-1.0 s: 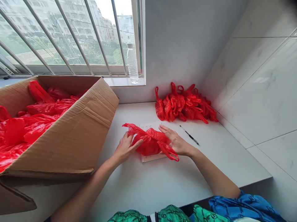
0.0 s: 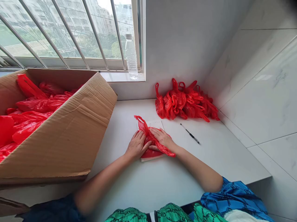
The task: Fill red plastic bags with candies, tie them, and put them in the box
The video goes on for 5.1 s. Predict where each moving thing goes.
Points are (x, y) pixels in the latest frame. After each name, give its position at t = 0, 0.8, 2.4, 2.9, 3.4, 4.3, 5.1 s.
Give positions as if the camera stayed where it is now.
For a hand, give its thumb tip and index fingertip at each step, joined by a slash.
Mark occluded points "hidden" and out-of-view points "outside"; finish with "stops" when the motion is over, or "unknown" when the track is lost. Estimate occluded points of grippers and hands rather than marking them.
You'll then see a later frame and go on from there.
red plastic bag of candies: (151, 141) (150, 151) (74, 84) hidden hidden hidden hidden
red plastic bag of candies: (160, 107) (160, 107) (160, 107) (160, 107) (160, 107) (145, 132) (149, 131)
left hand: (151, 141)/(150, 135) (146, 147)/(147, 146) (77, 81)/(76, 74) unknown
right hand: (148, 147)/(149, 130) (153, 147)/(155, 148) (150, 154)/(151, 158) (151, 152)/(150, 154) (154, 117)/(154, 113) (157, 131)/(159, 130) (171, 128)/(169, 127)

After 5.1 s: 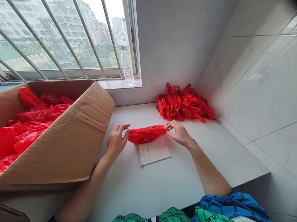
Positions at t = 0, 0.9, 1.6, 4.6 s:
left hand: (128, 130)/(130, 126) (137, 140)/(144, 138) (140, 141)/(134, 140) (141, 136)/(143, 135)
right hand: (167, 130)/(166, 130) (162, 132)/(160, 129) unknown

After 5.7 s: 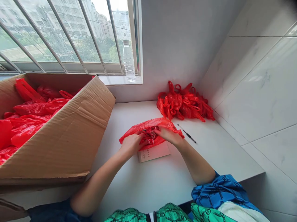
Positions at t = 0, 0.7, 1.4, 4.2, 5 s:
left hand: (145, 141)/(144, 140) (153, 136)/(152, 137) (147, 130)/(147, 130) (145, 132)/(145, 134) (142, 130)/(142, 130)

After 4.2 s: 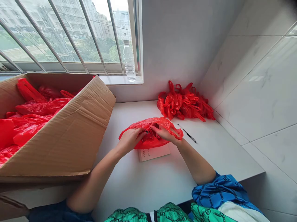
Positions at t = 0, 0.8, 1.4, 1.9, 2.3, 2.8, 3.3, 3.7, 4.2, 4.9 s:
red plastic bag of candies: (151, 134) (151, 134) (152, 134) (151, 134) (153, 135) (154, 129) (153, 130) (152, 135) (157, 135) (151, 136)
left hand: (145, 132)/(145, 133) (142, 130)/(142, 129) (144, 131)/(146, 125) (135, 132)/(137, 135) (133, 134)/(135, 136) (127, 118)/(130, 117) (121, 99)/(122, 96) (153, 118)/(149, 101) (151, 120)/(153, 120) (144, 111)/(146, 110)
right hand: (152, 125)/(153, 133) (147, 132)/(142, 126) (149, 129)/(148, 129) (157, 145)/(152, 144) (176, 137)/(181, 134) (192, 104)/(191, 106) (169, 115)/(174, 90) (151, 114)/(146, 112) (164, 107)/(155, 116) (163, 125)/(172, 131)

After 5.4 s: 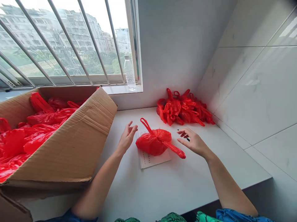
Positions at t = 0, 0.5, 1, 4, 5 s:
left hand: (138, 126)/(135, 122) (153, 136)/(152, 129) (153, 138)/(152, 131) unknown
right hand: (178, 141)/(176, 136) (152, 141)/(153, 126) (152, 142)/(153, 129) (158, 145)/(160, 149) (158, 146)/(159, 150)

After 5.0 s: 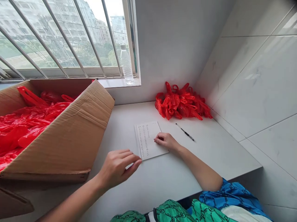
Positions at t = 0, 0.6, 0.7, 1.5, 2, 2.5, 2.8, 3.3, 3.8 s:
red plastic bag of candies: (161, 105) (161, 105) (161, 105) (159, 102) (152, 112) (149, 133) (150, 136) (148, 135) (154, 137)
left hand: (137, 157)/(135, 160) (141, 137)/(139, 146) (142, 137)/(140, 146) (141, 138)/(140, 147) (141, 138)/(141, 146) (125, 126)/(128, 126) (146, 133)/(147, 129) (139, 130)/(138, 133) (152, 137)/(153, 132)
right hand: (155, 140)/(156, 144) (154, 138)/(155, 141) (154, 138)/(155, 141) (151, 110)/(154, 106) (160, 100)/(157, 103) (161, 126)/(162, 128) (153, 137)/(155, 132) (162, 131)/(162, 133) (158, 136)/(160, 134)

